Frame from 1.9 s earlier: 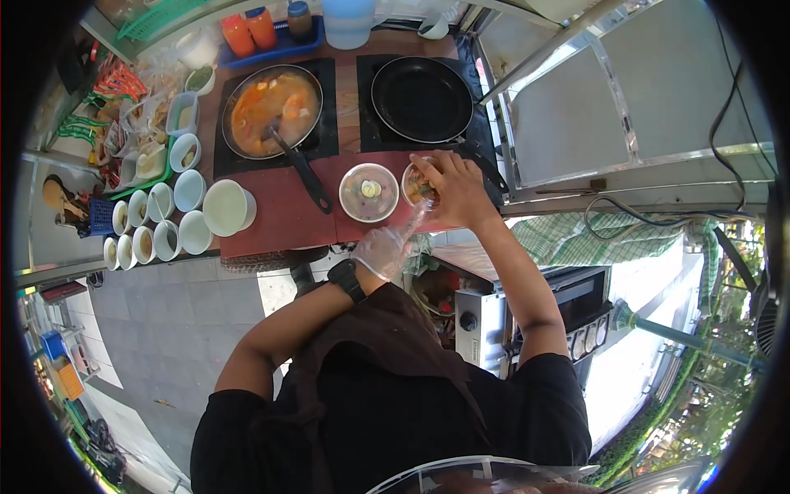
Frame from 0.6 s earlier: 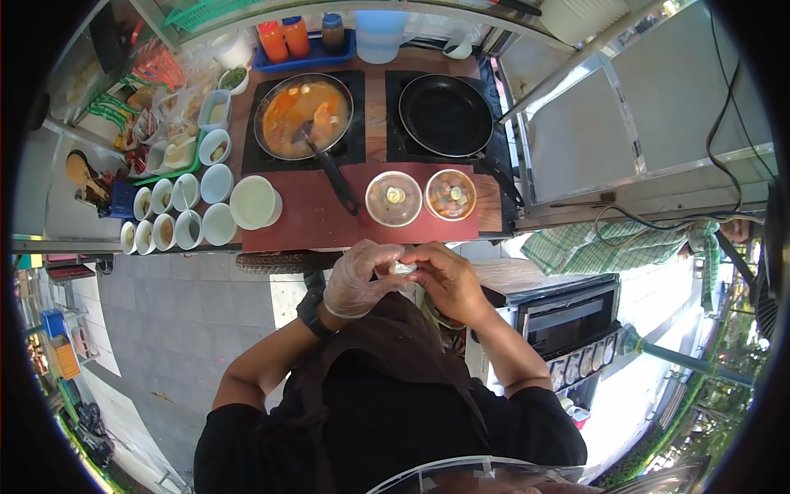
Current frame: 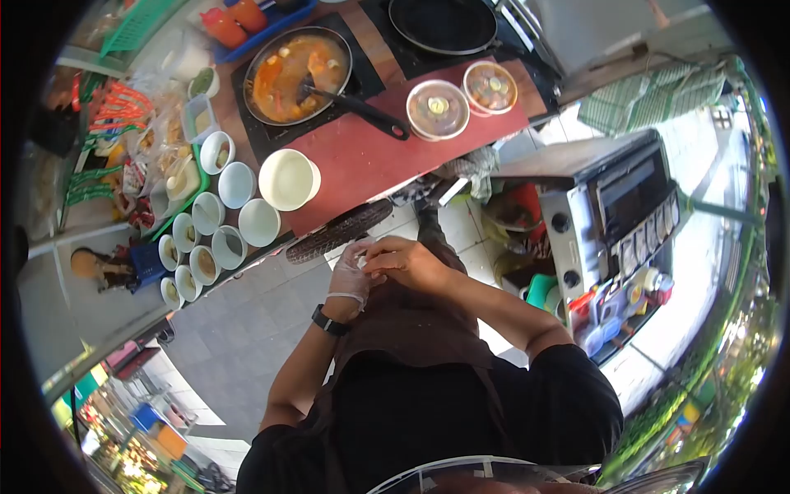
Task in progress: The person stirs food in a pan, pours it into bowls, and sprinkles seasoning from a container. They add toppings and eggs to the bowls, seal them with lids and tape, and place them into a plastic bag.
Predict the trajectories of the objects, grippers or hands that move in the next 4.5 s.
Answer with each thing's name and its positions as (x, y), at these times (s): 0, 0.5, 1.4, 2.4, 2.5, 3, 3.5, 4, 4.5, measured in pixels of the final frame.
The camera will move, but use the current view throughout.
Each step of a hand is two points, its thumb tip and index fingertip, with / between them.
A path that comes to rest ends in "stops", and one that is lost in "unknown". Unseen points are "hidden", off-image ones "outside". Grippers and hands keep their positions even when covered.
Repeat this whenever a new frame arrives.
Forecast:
green tape strip: hidden hidden hidden hidden hidden (65, 197) (63, 192) hidden (222, 135)
small white scrap: (363, 261) (379, 242) hidden hidden hidden hidden hidden hidden hidden
left hand: (381, 265)/(370, 240) (336, 241)/(369, 234) (277, 313)/(249, 239) unknown
right hand: (379, 272)/(367, 266) (386, 238)/(384, 235) (351, 305)/(343, 291) unknown

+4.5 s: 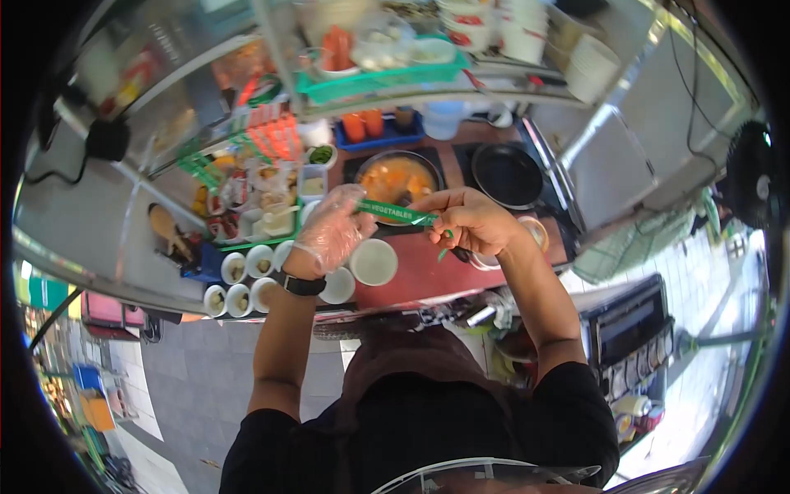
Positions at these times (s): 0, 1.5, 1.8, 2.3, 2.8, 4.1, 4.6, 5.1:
green tape strip: (397, 214) (492, 242) stops
green tape strip: (201, 159) (201, 159) (201, 159) (184, 156) (204, 227) (489, 244) (486, 244) (482, 245)
left hand: (331, 183)/(358, 189) (482, 206)/(482, 187) (354, 309)/(347, 284) (234, 328)/(237, 325) (246, 260)/(274, 264) (470, 268)/(471, 271) (469, 266)/(469, 268) (472, 269)/(453, 262)
right hand: (436, 223)/(411, 209) (473, 276)/(481, 273) (249, 210)/(244, 187) (185, 181)/(189, 174) (253, 247)/(246, 244) (509, 224)/(505, 223) (505, 219)/(502, 218) (498, 225)/(494, 222)

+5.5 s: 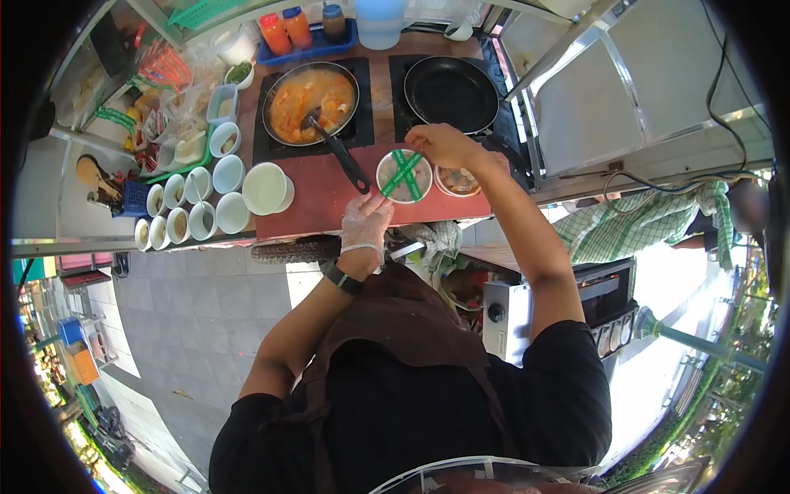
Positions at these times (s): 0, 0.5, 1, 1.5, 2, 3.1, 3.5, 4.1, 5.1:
left hand: (382, 208)/(370, 194) (407, 185)/(398, 171) (416, 179)/(410, 157) (429, 205)/(422, 181) (412, 173)/(408, 146) (245, 296)/(247, 285) (215, 282)/(219, 270) (213, 282)/(217, 273) (211, 268)/(216, 258)
right hand: (421, 147)/(408, 142) (420, 160)/(405, 152) (432, 139)/(416, 130) (423, 156)/(406, 144) (431, 154)/(410, 148) (182, 74)/(187, 62) (179, 85)/(189, 61) (182, 67)/(187, 55) (173, 91)/(182, 68)

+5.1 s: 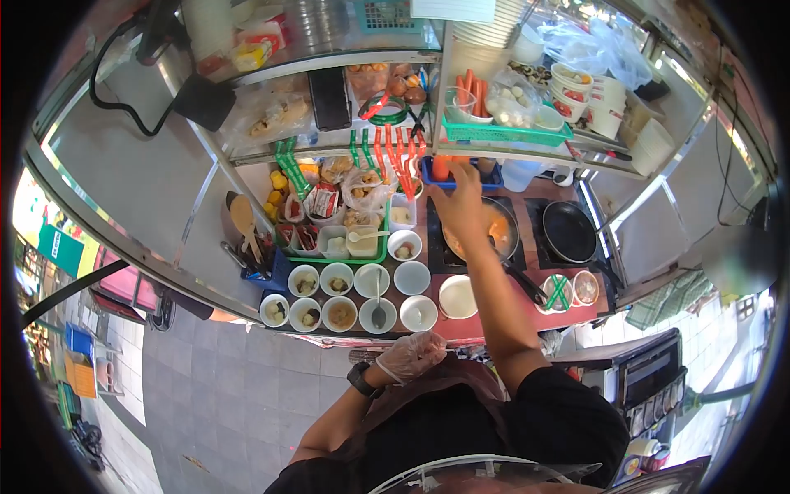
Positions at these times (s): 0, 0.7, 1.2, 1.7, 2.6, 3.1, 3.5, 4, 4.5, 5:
green tape strip: (365, 146) (367, 152) (357, 134) (518, 219) (641, 308) (637, 299) (626, 299) (636, 292) (626, 287) (591, 281)
left hand: (442, 355)/(442, 347) (421, 363)/(419, 356) (432, 352)/(429, 346) (449, 250)/(478, 258) (626, 292)/(627, 282) (626, 297)/(620, 280) (619, 286)/(613, 277) (610, 271)/(624, 287) (604, 287)/(603, 287) (577, 260)/(574, 260)
right hand: (430, 189)/(438, 171) (364, 174)/(367, 163) (352, 139)/(355, 126) (533, 241)/(497, 208) (650, 311)/(626, 295) (647, 303)/(624, 287) (634, 310)/(620, 279) (648, 293)/(628, 271) (643, 290)/(630, 272) (604, 300)/(602, 305)

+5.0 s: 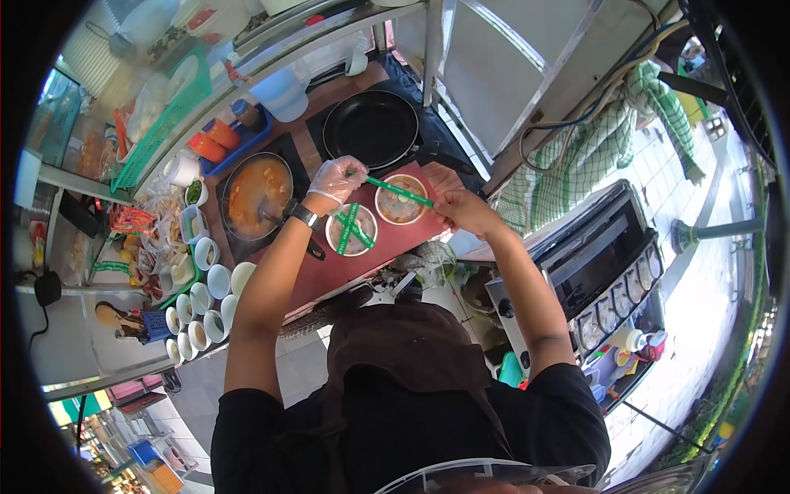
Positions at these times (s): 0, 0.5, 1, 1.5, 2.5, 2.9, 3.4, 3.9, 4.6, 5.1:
green tape strip: hidden hidden hidden (114, 232) (53, 296) (138, 391) (328, 288) (395, 231) (390, 205) (377, 205)
left hand: (364, 174)/(363, 174) (373, 189)/(370, 180) (311, 260)/(299, 247) (194, 393)/(201, 393) (200, 377)/(209, 381) (157, 333)/(183, 334) (311, 281)/(332, 281) (372, 248)/(390, 255) (390, 240)/(403, 244) (410, 239)/(403, 237)
right hand: (435, 208)/(437, 214) (425, 212)/(425, 218) (334, 236)/(330, 221) (129, 244)/(119, 229) (59, 295)/(64, 292) (155, 343)/(163, 338) (401, 237)/(398, 245) (427, 189)/(430, 187) (405, 160)/(404, 158) (400, 182)/(386, 170)

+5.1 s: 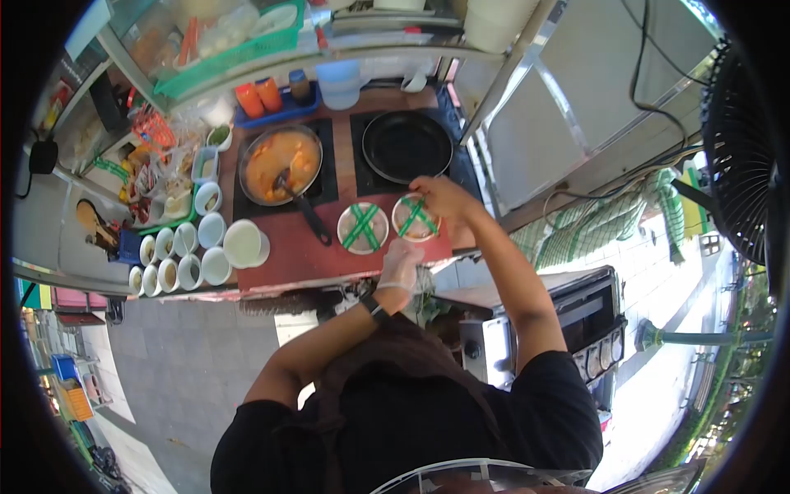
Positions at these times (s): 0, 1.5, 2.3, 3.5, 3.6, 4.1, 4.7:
lidded paper bowl of pale food: (363, 227) hidden hidden (364, 239) (371, 244) (370, 246) (378, 242)
green tape strip: (364, 226) hidden hidden hidden hidden (363, 251) (381, 240)
green tape strip: (360, 226) hidden hidden (359, 248) (366, 254) (362, 254) (377, 241)
clear plastic bag: hidden (263, 201) (341, 207) (400, 277) (393, 270) (365, 258) (379, 255)
left hand: (412, 256)/(406, 252) (236, 230)/(231, 228) (301, 236)/(311, 207) (379, 283)/(382, 259) (382, 271)/(378, 247) (372, 273)/(353, 229) (381, 269)/(356, 224)
right hand: (422, 202)/(413, 187) (346, 198)/(314, 153) (379, 233)/(388, 201) (383, 269)/(342, 224) (387, 272)/(351, 231) (371, 273)/(351, 226) (433, 237)/(402, 202)

